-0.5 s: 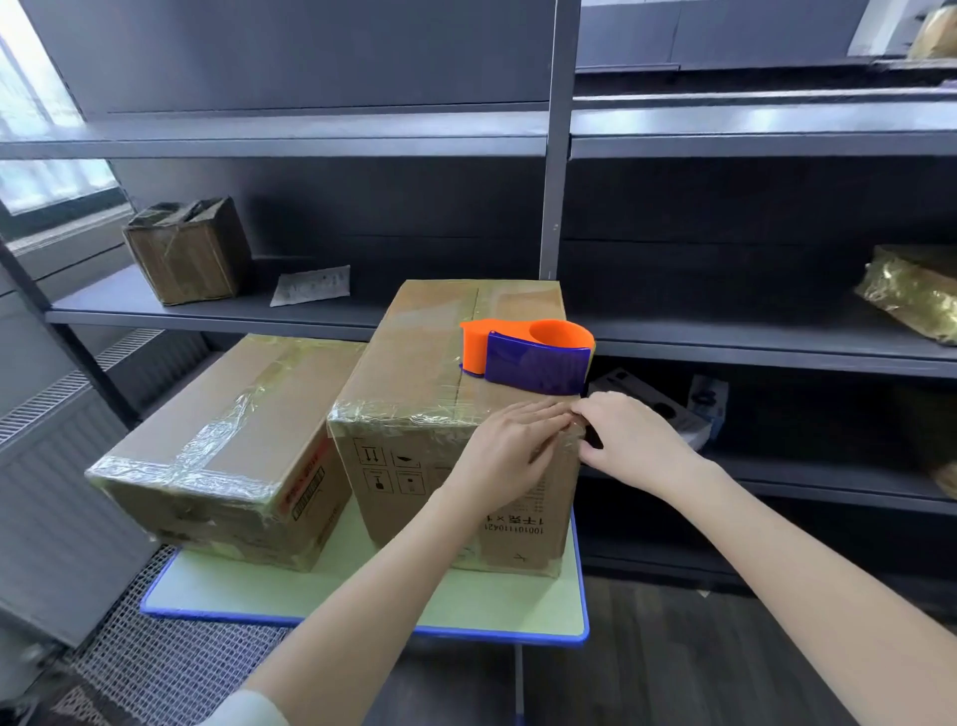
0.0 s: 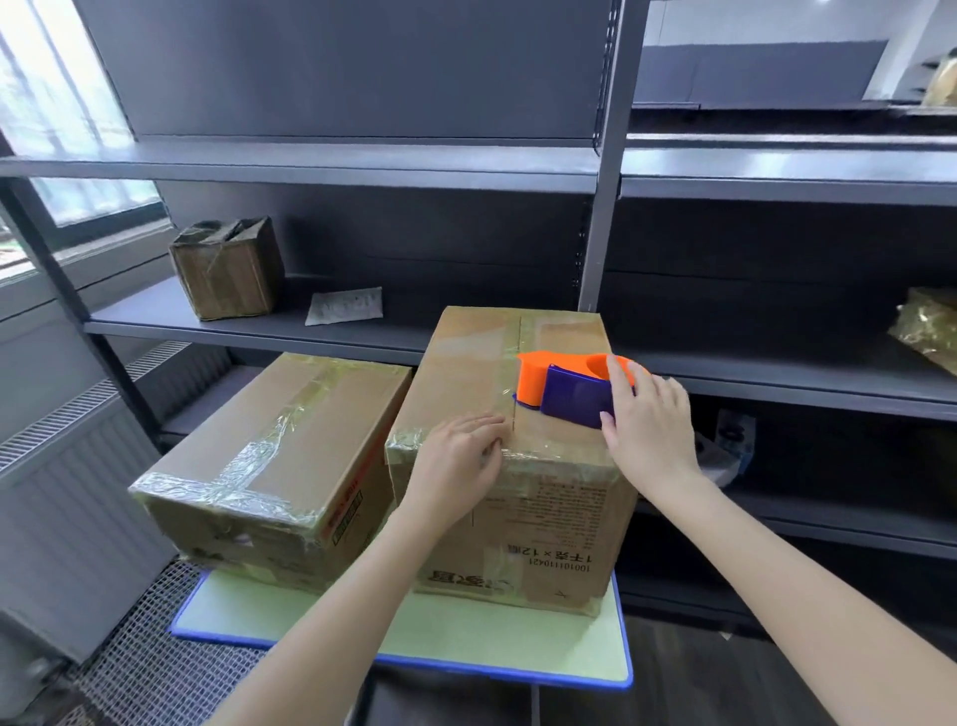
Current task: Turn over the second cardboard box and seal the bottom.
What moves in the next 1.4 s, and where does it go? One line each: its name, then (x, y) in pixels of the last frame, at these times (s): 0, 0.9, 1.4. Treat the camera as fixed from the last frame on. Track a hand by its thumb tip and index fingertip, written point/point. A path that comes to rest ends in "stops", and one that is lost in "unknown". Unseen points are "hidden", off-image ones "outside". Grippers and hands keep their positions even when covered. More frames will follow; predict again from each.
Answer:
tall taped cardboard box: (516, 449) (494, 451) (491, 473)
orange and blue tape dispenser: (576, 388) (544, 368) (547, 379)
left hand: (496, 441)/(509, 426) (429, 459)/(438, 435) (392, 452)/(403, 410)
right hand: (604, 410)/(614, 360) (566, 406)/(584, 347) (485, 473)/(495, 415)

